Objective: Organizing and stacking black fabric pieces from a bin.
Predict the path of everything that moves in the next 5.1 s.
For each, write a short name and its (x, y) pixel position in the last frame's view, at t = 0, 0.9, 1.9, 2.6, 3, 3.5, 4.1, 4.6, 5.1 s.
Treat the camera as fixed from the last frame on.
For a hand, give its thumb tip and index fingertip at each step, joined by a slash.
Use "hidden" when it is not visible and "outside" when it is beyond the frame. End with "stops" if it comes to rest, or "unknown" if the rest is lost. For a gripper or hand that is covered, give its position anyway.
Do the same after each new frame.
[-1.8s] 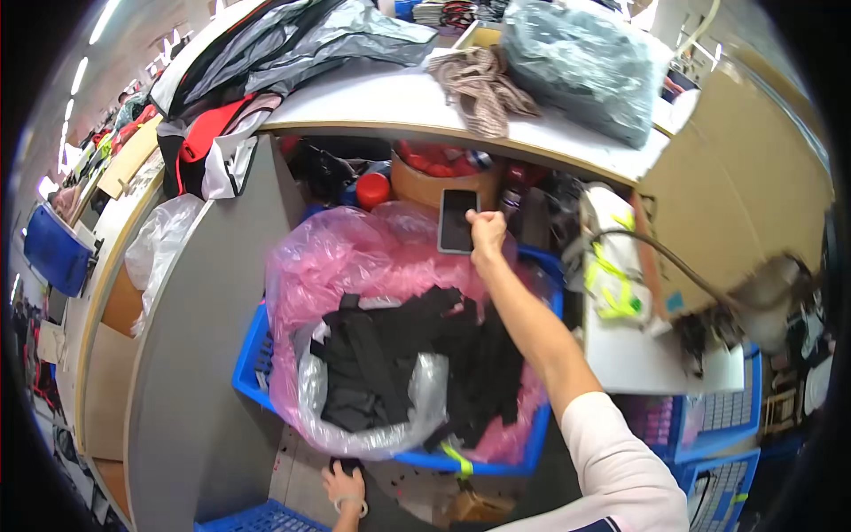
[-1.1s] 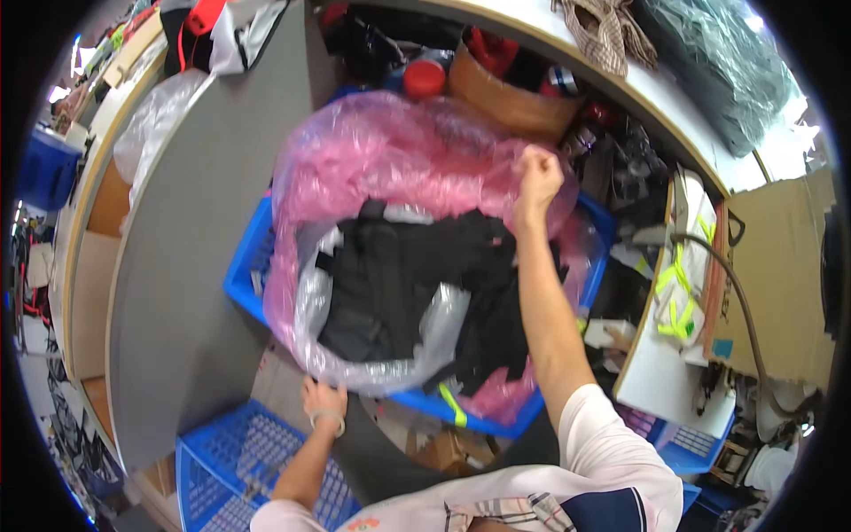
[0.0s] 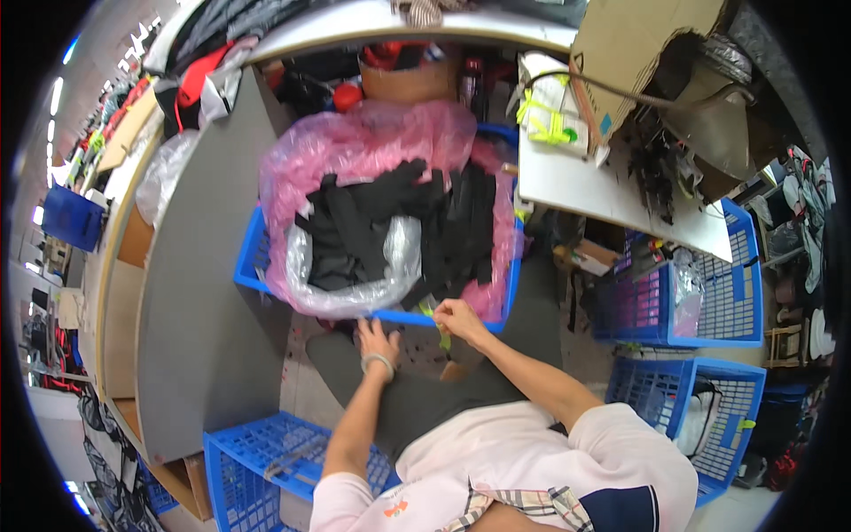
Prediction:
stacked bundle of black fabric strips: hidden hidden hidden (408, 242) (347, 283) (367, 282) (410, 303) (447, 280) (446, 292)
left hand: (396, 334)/(376, 319) (368, 292)/(378, 308) (414, 282)/(405, 271) (407, 235)/(403, 245) (333, 272)/(329, 276) (379, 285)/(370, 263) (396, 307)/(409, 285) (426, 299)/(447, 294) (427, 285)/(455, 279)
right hand: (435, 316)/(436, 317) (456, 326)/(455, 330) (479, 256)/(488, 259) (480, 260)/(490, 260) (475, 253)/(481, 250) (379, 203)/(388, 216) (408, 221)/(400, 212) (464, 196)/(438, 191) (467, 215)/(457, 209)

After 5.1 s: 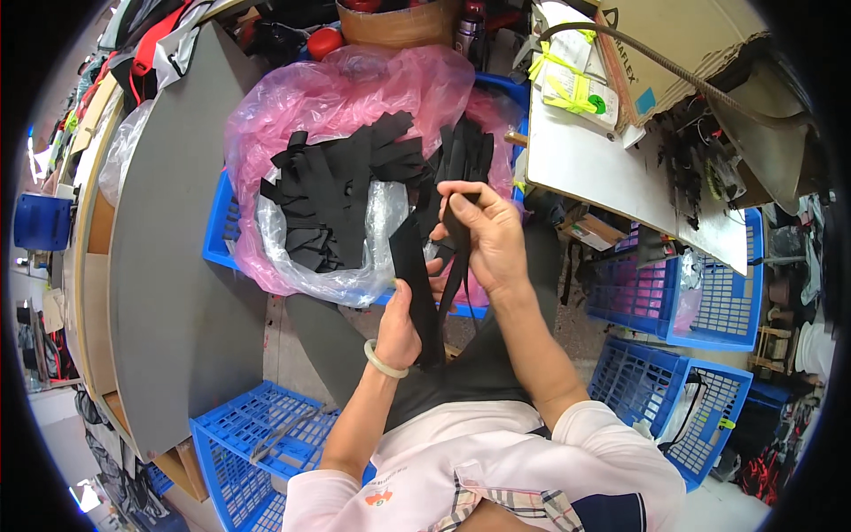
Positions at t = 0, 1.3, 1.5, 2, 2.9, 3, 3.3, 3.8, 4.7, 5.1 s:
stacked bundle of black fabric strips: (428, 290) (431, 284) (423, 292) (435, 293) (426, 298) (427, 297) (438, 282) (433, 284) (442, 264) (395, 266)
left hand: (405, 279)/(440, 267) (424, 292)/(429, 274) (433, 300)/(428, 284) (431, 311)/(429, 292) (401, 285)/(422, 284) (398, 282)/(421, 284) (416, 284)/(412, 280) (393, 276)/(412, 274) (424, 273)/(426, 254) (424, 296)/(420, 268)
right hand: (459, 197)/(445, 186) (445, 269)/(458, 221) (426, 266)/(450, 218) (430, 268)/(439, 230) (430, 244)/(427, 252) (439, 243)/(434, 250) (401, 279)/(415, 242) (456, 227)/(442, 223) (415, 249)/(420, 233) (366, 254)/(382, 234)

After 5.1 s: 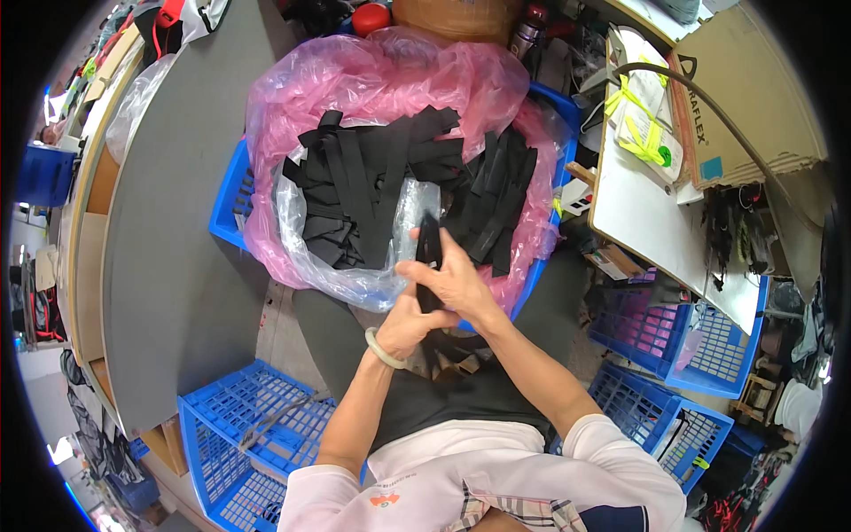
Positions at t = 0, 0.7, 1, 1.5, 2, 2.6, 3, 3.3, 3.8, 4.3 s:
stacked bundle of black fabric strips: (429, 282) (378, 230) (358, 207) (354, 215) (352, 218) (348, 221) (340, 226) (334, 227) (349, 232) (353, 229)
left hand: (455, 318)/(453, 286) (371, 198)/(386, 201) (377, 207)/(379, 201) (343, 186)/(357, 188) (337, 185)/(349, 195) (342, 193)/(351, 199) (338, 192)/(346, 197) (336, 195)/(344, 198) (359, 207)/(369, 199) (352, 195)/(357, 206)
right hand: (403, 268)/(417, 244) (393, 185)/(398, 185) (358, 187)/(367, 188) (410, 183)/(426, 181) (378, 230)/(381, 221) (397, 276)/(413, 251) (425, 250)/(425, 261) (414, 217)/(414, 237) (414, 202)/(411, 212) (370, 207)/(375, 194)

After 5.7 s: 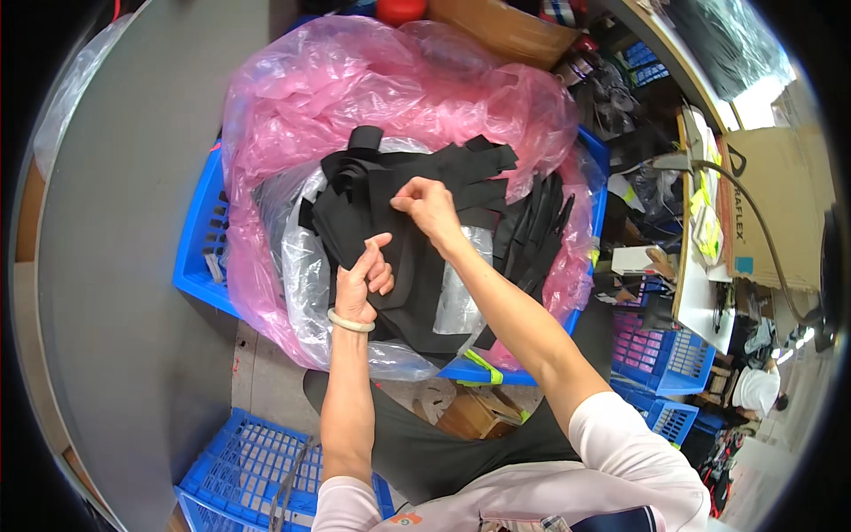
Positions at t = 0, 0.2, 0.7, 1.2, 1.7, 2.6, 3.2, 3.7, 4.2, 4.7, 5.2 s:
stacked bundle of black fabric strips: (376, 282) (364, 287) (355, 311) (382, 295) (364, 299) (376, 294) (401, 308) (402, 375) (414, 349) (370, 320) (364, 311)
left hand: (370, 243)/(389, 240) (365, 246)/(384, 239) (339, 296)/(385, 308) (379, 251)/(383, 251) (338, 245)/(371, 257) (380, 253)/(380, 246) (366, 268)/(387, 285) (373, 348)/(389, 359) (378, 309)/(403, 326) (335, 274)/(348, 269) (360, 277)/(370, 266)
right hand: (399, 201)/(404, 201) (409, 207)/(416, 204) (377, 261)/(403, 247) (396, 284)/(398, 273) (450, 272)/(459, 265) (402, 264)/(408, 261) (397, 352)/(398, 282) (466, 404)/(461, 366) (467, 403)/(471, 369) (399, 232)/(418, 200) (416, 184)/(405, 183)

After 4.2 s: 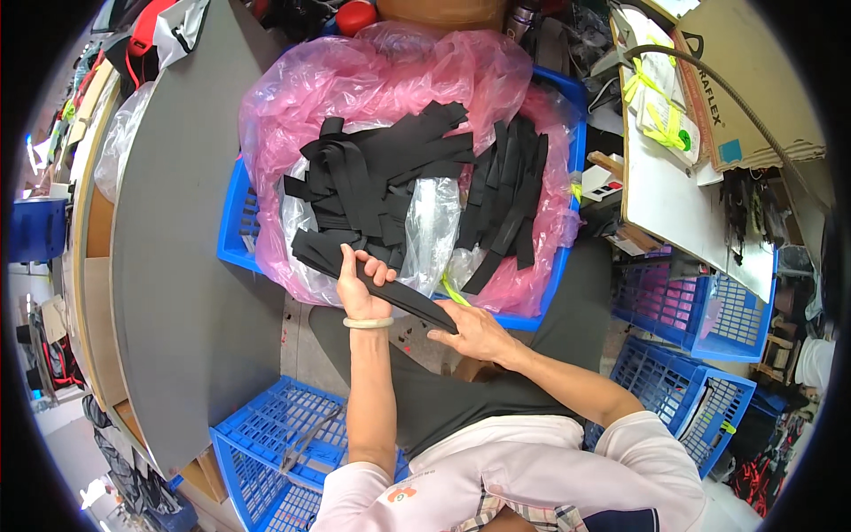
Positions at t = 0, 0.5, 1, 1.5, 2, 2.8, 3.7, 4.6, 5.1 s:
stacked bundle of black fabric strips: (375, 279) (355, 264) (345, 255) (365, 247) (364, 247) (362, 246) (368, 245) (369, 248) (375, 252)
loose bunch of black fabric strips: hidden hidden (398, 174) (386, 199) (417, 188) (412, 205) (393, 209) (395, 217) (395, 200)
left hand: (341, 246)/(363, 259) (324, 229)/(337, 226) (338, 227)/(350, 220) (363, 218)/(362, 210) (359, 214)/(355, 209) (353, 219)/(346, 212) (345, 208)/(373, 211) (343, 213)/(373, 218) (349, 211)/(379, 223)
right hand: (433, 335)/(439, 304) (364, 189)/(386, 164) (379, 152)/(377, 154) (376, 183)/(377, 186) (390, 168)/(392, 189) (390, 179)/(386, 189) (369, 182)/(374, 206) (375, 193)/(377, 219) (372, 181)/(372, 180)

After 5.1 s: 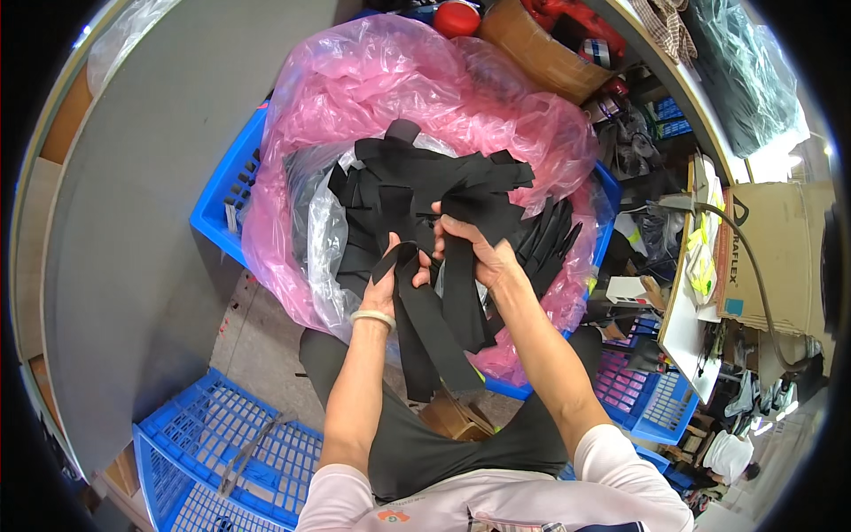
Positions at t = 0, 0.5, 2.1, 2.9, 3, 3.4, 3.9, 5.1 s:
stacked bundle of black fabric strips: (408, 290) (413, 291) (429, 300) (422, 274) (420, 272) (414, 270) (409, 275) (486, 331)
loose bunch of black fabric strips: (461, 246) (458, 251) (459, 222) (462, 249) (463, 249) (460, 261) (480, 273) (537, 340)
left hand: (390, 232)/(423, 260) (400, 231)/(429, 252) (439, 262)/(450, 266) (441, 274)/(442, 251) (441, 275)/(439, 249) (433, 265)/(428, 245) (423, 257)/(418, 244) (514, 352)/(512, 307)
right hand: (446, 217)/(438, 212) (445, 247)/(437, 233) (455, 218)/(453, 210) (451, 235)/(453, 216) (457, 244)/(454, 222) (460, 258)/(453, 255) (456, 251)/(450, 249) (523, 322)/(523, 319)

